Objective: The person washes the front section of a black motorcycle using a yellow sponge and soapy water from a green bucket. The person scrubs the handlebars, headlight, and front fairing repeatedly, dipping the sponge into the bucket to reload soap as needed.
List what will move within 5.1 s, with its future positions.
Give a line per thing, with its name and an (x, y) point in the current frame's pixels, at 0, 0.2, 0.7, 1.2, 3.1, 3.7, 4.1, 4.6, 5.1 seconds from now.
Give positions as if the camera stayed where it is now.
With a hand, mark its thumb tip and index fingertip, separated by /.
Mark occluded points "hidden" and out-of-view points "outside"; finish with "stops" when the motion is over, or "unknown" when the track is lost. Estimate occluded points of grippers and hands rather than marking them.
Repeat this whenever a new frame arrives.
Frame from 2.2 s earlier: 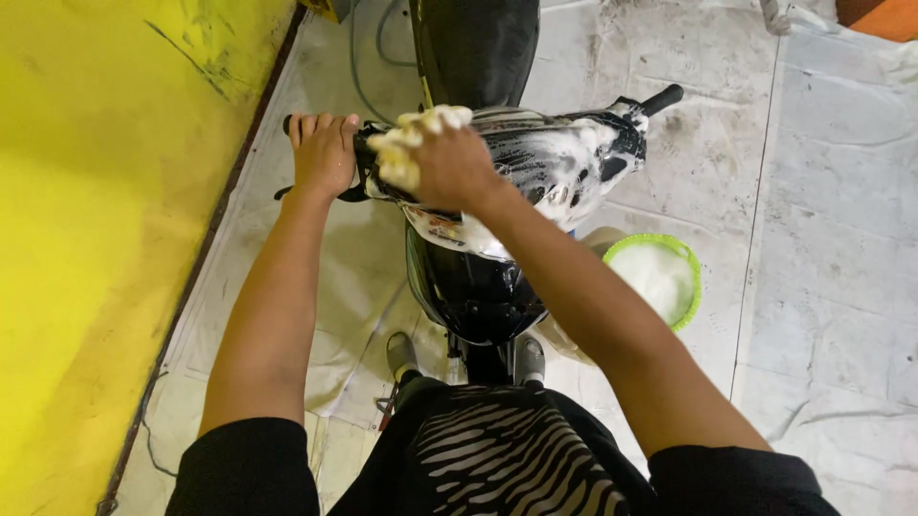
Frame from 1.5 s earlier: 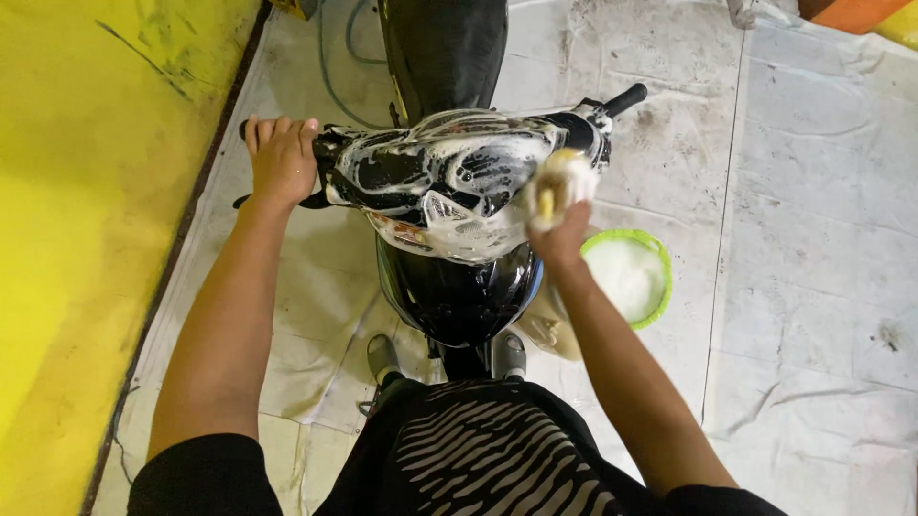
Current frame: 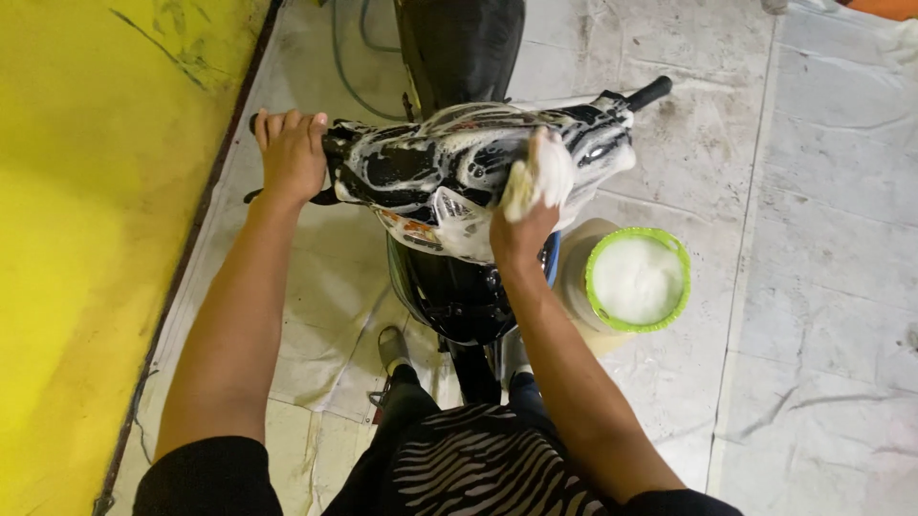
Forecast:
yellow soapy sponge: (536, 178) (508, 179) (460, 158) (386, 121) (540, 217) (495, 242) (486, 247) (453, 235) (594, 251)
right hand: (511, 161)/(540, 132) (487, 167)/(500, 138) (437, 150)/(444, 131) (380, 128)/(399, 140) (523, 230)/(516, 216) (486, 266)/(487, 238) (479, 271)/(484, 261) (461, 274)/(474, 264) (596, 269)/(601, 244)

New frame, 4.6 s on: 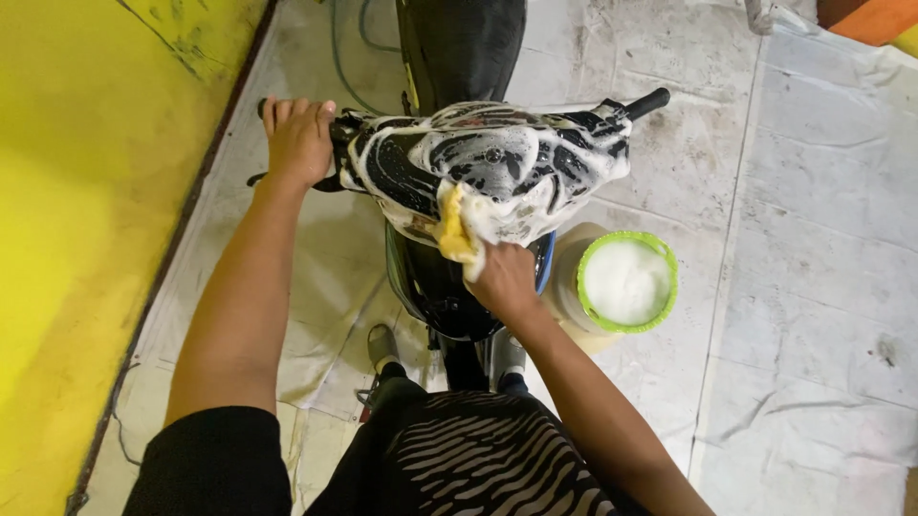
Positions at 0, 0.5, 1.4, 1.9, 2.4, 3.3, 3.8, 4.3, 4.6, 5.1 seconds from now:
yellow soapy sponge: (460, 229) (598, 248) (451, 113) (411, 112) (406, 204) (538, 149) (566, 163) (504, 89) (396, 129) (405, 111)
left hand: (330, 100)/(323, 118) (327, 97)/(319, 118) (320, 107)/(317, 127) (323, 105)/(319, 124) (320, 105)/(313, 119) (309, 93)/(305, 115) (316, 90)/(311, 113) (319, 94)/(315, 117) stops
right hand: (466, 267)/(479, 258) (600, 265)/(605, 241) (441, 125)/(445, 128) (425, 117)/(437, 125) (414, 234)/(421, 237) (509, 203)/(536, 191) (531, 184)/(564, 174) (485, 96)/(491, 90) (397, 169)/(416, 152) (418, 122)/(408, 122)

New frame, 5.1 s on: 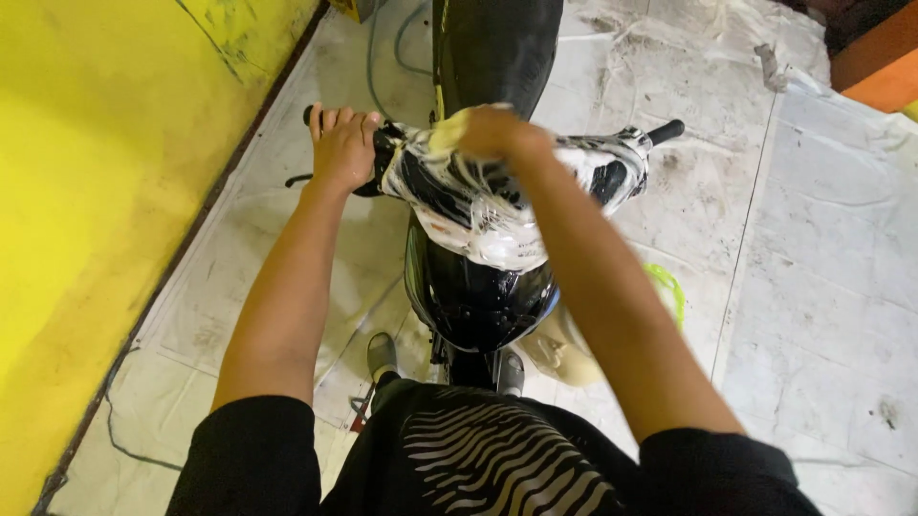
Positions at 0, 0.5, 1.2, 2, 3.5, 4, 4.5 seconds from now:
yellow soapy sponge: (456, 133) (496, 239) (487, 287) (597, 253) (620, 334) (607, 338) (671, 333)
left hand: (375, 111)/(368, 134) (381, 111)/(371, 131) (378, 114)/(370, 120) (374, 110)/(369, 115) unknown
right hand: (469, 145)/(456, 143) (505, 230)/(485, 212) (502, 276)/(470, 244) (587, 266)/(585, 260) (596, 351)/(609, 348) (629, 341)/(627, 339) (676, 335)/(676, 327)

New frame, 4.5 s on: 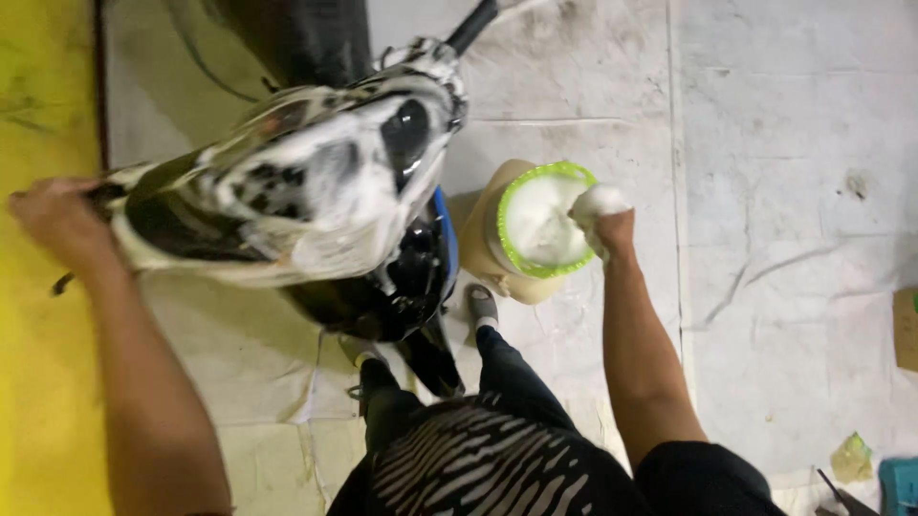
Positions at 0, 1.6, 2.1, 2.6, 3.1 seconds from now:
yellow soapy sponge: (597, 208) (299, 222) (294, 256) (356, 176) (311, 151)
left hand: (57, 182)/(95, 185) (69, 177)/(110, 184) (69, 167)/(106, 174) (63, 165)/(93, 168) (53, 163)/(75, 154)
right hand: (602, 209)/(601, 199) (335, 169)/(263, 164) (280, 259)/(252, 218) (331, 147)/(336, 114) (285, 143)/(285, 80)

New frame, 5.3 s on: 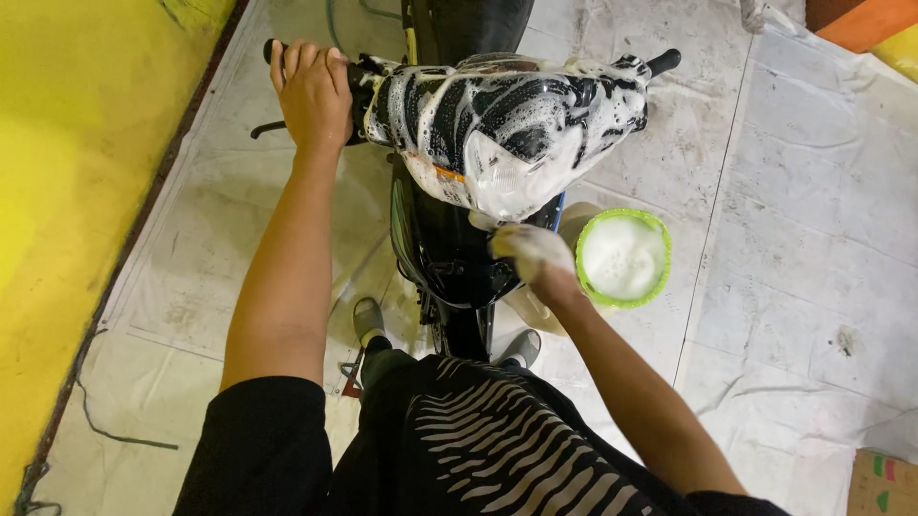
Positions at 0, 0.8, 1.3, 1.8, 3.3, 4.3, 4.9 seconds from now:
yellow soapy sponge: (525, 248) (472, 243) (585, 189) (534, 273) (435, 230) (400, 185) (417, 234)
left hand: (338, 49)/(338, 61) (340, 58)/(341, 73) stops
right hand: (520, 245)/(506, 242) (485, 251)/(484, 231) (539, 227)/(559, 210) (528, 274)/(538, 262) (432, 231)/(420, 219) (391, 176)/(394, 186) (418, 241)/(410, 230)

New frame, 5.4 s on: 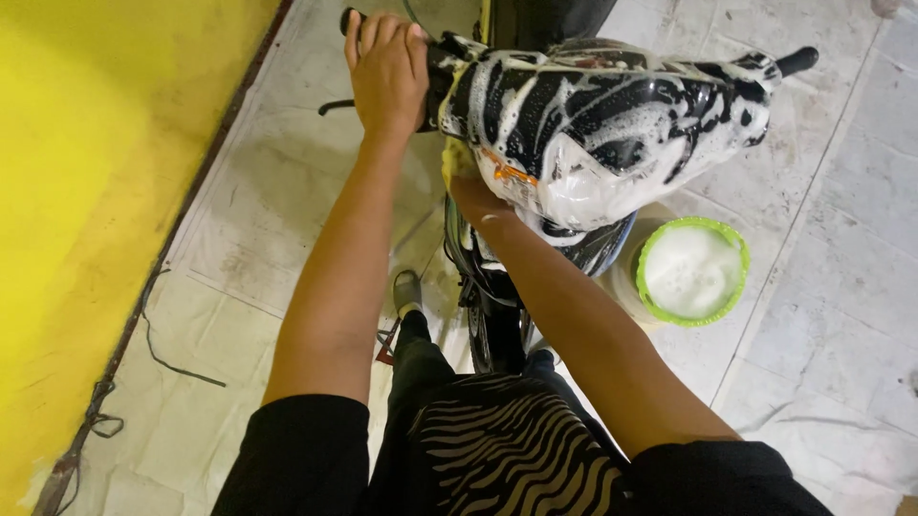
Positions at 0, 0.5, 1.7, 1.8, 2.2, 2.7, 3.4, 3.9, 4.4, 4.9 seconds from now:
yellow soapy sponge: (453, 163) (453, 237) (539, 290) (511, 279) (592, 252) (538, 253) (540, 242) (507, 237) (491, 230) (558, 242)
left hand: (419, 28)/(417, 34) (414, 33)/(411, 25) (413, 28)/(413, 19) (411, 27)/(412, 37) (413, 32)/(411, 9) (405, 26)/(407, 41) (400, 12)/(397, 30) (397, 14)/(400, 33) (401, 7)/(403, 30) (397, 18)/(393, 35)
right hand: (454, 155)/(445, 151) (444, 265)/(440, 240) (551, 299)/(553, 296) (528, 285)/(508, 273) (595, 234)/(616, 241) (547, 250)/(569, 252) (539, 229)/(569, 214) (492, 239)/(503, 231) (491, 234)/(484, 218) (555, 236)/(568, 233)

